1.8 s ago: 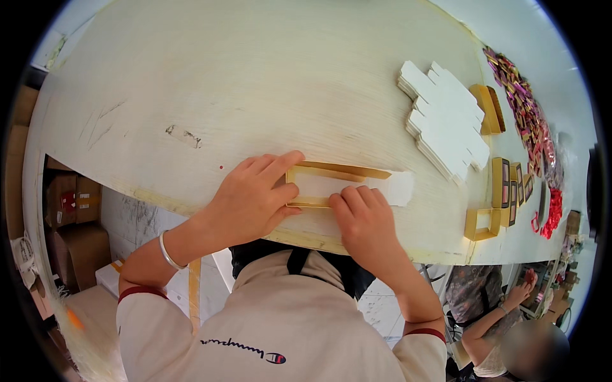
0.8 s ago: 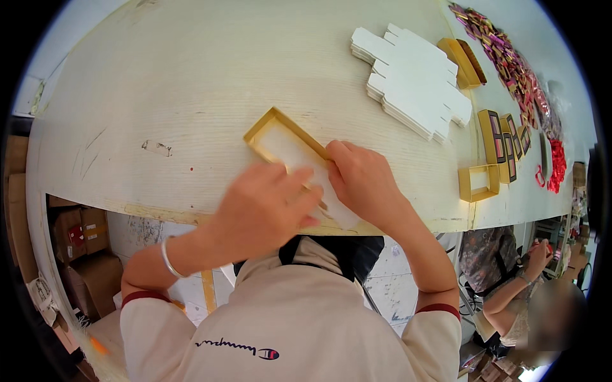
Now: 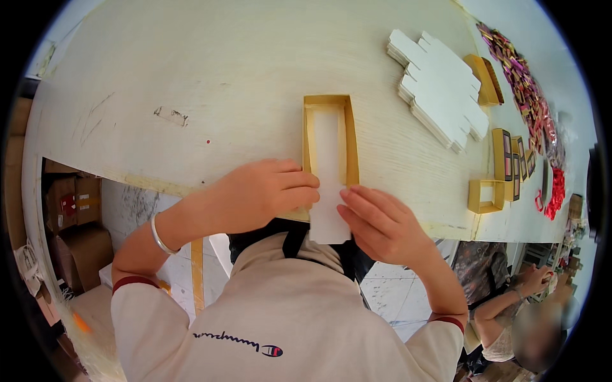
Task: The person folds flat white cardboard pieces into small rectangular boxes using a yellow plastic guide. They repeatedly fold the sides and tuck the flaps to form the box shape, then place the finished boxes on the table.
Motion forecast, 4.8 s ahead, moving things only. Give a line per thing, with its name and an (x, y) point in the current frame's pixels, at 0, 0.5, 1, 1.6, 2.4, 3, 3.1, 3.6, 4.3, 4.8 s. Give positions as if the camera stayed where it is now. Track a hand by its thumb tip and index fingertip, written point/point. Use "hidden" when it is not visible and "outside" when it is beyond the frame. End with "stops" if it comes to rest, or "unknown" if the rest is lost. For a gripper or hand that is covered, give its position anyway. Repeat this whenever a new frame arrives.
gold cardboard box: (329, 153) (332, 153) (332, 151) (328, 150) (332, 145) (334, 144) (334, 145) (332, 146) (364, 136) (399, 142)
left hand: (294, 209)/(300, 203) (310, 195)/(313, 189) (313, 196)/(312, 191) (311, 201)/(311, 193) (316, 195)/(322, 175) (316, 197)/(319, 182) (310, 197)/(318, 185) (308, 196)/(314, 192) (316, 187)/(318, 134) (364, 151)/(372, 129)
right hand: (354, 221)/(345, 210) (339, 200)/(346, 193) (339, 204)/(339, 188) (350, 217)/(343, 201) (342, 198)/(343, 186) (339, 192)/(341, 179) (339, 197)/(337, 181) (340, 199)/(337, 185) (358, 197)/(382, 166) (376, 159)/(389, 137)

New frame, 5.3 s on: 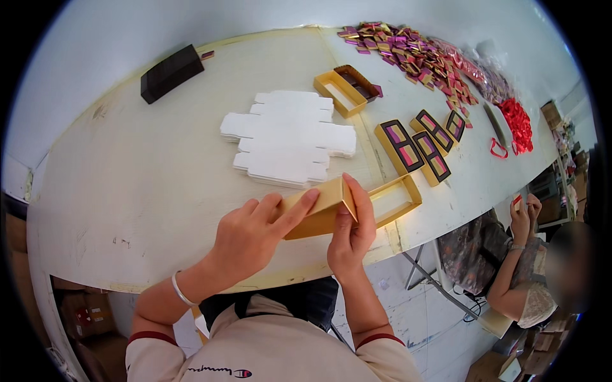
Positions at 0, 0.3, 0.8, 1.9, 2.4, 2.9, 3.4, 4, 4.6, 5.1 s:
gold cardboard box: (318, 210) (346, 176) (324, 80) (288, 68) stops
white and gold folding cardboard box: (287, 136) (287, 136) (289, 139) (230, 210) (234, 238) (231, 230) (234, 229) (227, 229) (231, 223) (213, 279)
left hand: (278, 222)/(312, 189) (301, 185)/(304, 134) (275, 189)/(275, 151) (223, 250)/(223, 240) (210, 284)/(215, 274) (215, 267)/(209, 263) (218, 267)/(217, 253) (223, 272)/(220, 260) (221, 257)/(220, 254) (200, 260)/(202, 259)
right hand: (341, 203)/(345, 172) (384, 172)/(375, 149) (351, 75)/(347, 79) (282, 243)/(271, 235) (280, 285)/(266, 264) (271, 264)/(268, 258) (265, 258)/(262, 249) (259, 270)/(247, 255) (251, 268)/(243, 259) (265, 294)/(244, 283)

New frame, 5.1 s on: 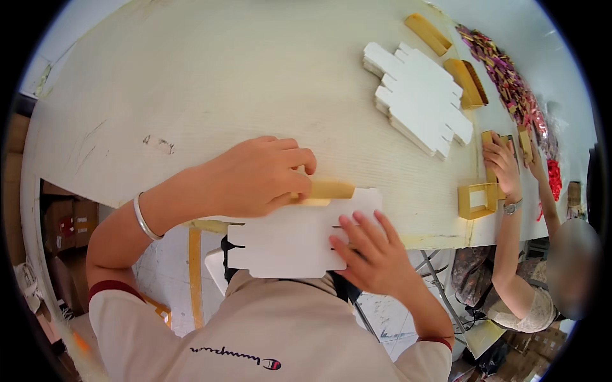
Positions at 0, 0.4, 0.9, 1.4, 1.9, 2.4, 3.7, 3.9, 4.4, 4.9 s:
white and gold folding cardboard box: (292, 224) (299, 204) (301, 191) (299, 182) (302, 177) (308, 176) (312, 171) (313, 172) (311, 170) (306, 169)
left hand: (286, 196)/(292, 196) (301, 173)/(313, 171) (279, 244)/(274, 226) (284, 210)/(281, 194) (285, 208)/(288, 194) (287, 147)/(289, 134) (284, 233)/(293, 205) (275, 239)/(280, 220) (297, 218)/(295, 209) (297, 217)/(299, 214)
right hand: (348, 255)/(334, 237) (331, 244)/(325, 231) (324, 247)/(327, 227) (325, 212)/(332, 198) (335, 215)/(328, 197) (330, 215)/(324, 198) (330, 224)/(326, 215) (326, 227)/(326, 216) (313, 221)/(320, 217) (321, 228)/(321, 216)

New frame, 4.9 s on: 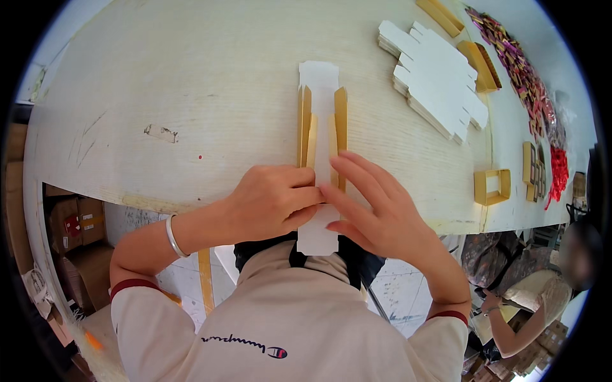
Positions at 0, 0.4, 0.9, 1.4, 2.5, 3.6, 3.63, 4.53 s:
left hand: (313, 204)/(315, 201) (314, 209)/(314, 207) (306, 214)/(311, 205) (314, 201)/(303, 201) (306, 210)/(319, 202) (315, 223)/(324, 212) (315, 223)/(324, 210) (302, 213)/(307, 206)
right hand: (338, 215)/(338, 203) (344, 229)/(344, 225) (342, 216)/(338, 205) (342, 203)/(347, 197) (341, 217)/(348, 200) (340, 224)/(335, 209) (342, 224)/(338, 208) (332, 217)/(332, 205)

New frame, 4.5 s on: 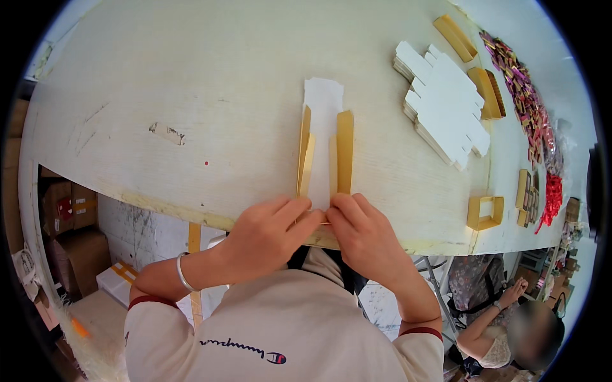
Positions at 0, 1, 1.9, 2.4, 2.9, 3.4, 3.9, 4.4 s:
white and gold folding cardboard box: (321, 160) (327, 167) (334, 187) (338, 182) (347, 186) (346, 186) (341, 184) (340, 180)
left hand: (302, 224)/(308, 218) (288, 223)/(305, 223) (302, 216)/(316, 208) (306, 201)/(318, 200) (308, 241)/(316, 229) (304, 229)/(313, 223) (320, 228)/(321, 222) (318, 225)/(322, 224)
right hand: (330, 231)/(331, 219) (339, 235)/(332, 227) (339, 228)/(344, 216) (359, 191)/(348, 151) (363, 238)/(354, 222) (345, 237)/(357, 230) (357, 239)/(363, 230) (357, 241)/(357, 233)

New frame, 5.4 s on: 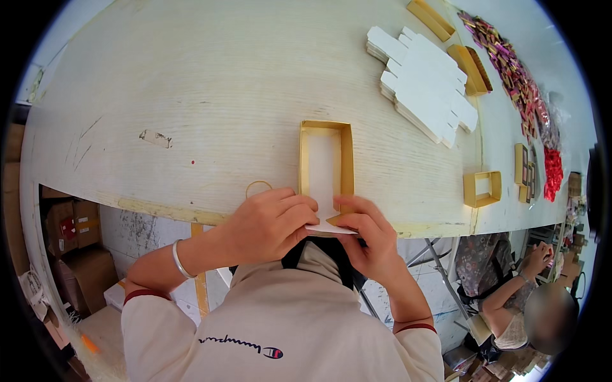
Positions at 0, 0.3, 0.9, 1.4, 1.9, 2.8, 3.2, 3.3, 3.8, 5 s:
white and gold folding cardboard box: (325, 174) (327, 165) (327, 164) (326, 163) (327, 167) (314, 158) (332, 139) (401, 106) (433, 12) (432, 13)
left hand: (303, 229)/(311, 221) (309, 216)/(309, 200) (306, 217)/(313, 206) (304, 216)/(312, 213) (300, 220)/(316, 212) (297, 209)/(296, 206) (315, 203)/(325, 185) (321, 206)/(329, 170) (305, 202)/(309, 187) (396, 114)/(406, 112)
right hand: (337, 230)/(339, 219) (333, 214)/(335, 204) (329, 215)/(338, 201) (335, 221)/(334, 210) (345, 221)/(336, 209) (334, 218)/(324, 206) (348, 199)/(346, 187) (407, 169)/(409, 157) (448, 41)/(439, 31) (431, 154)/(448, 126)

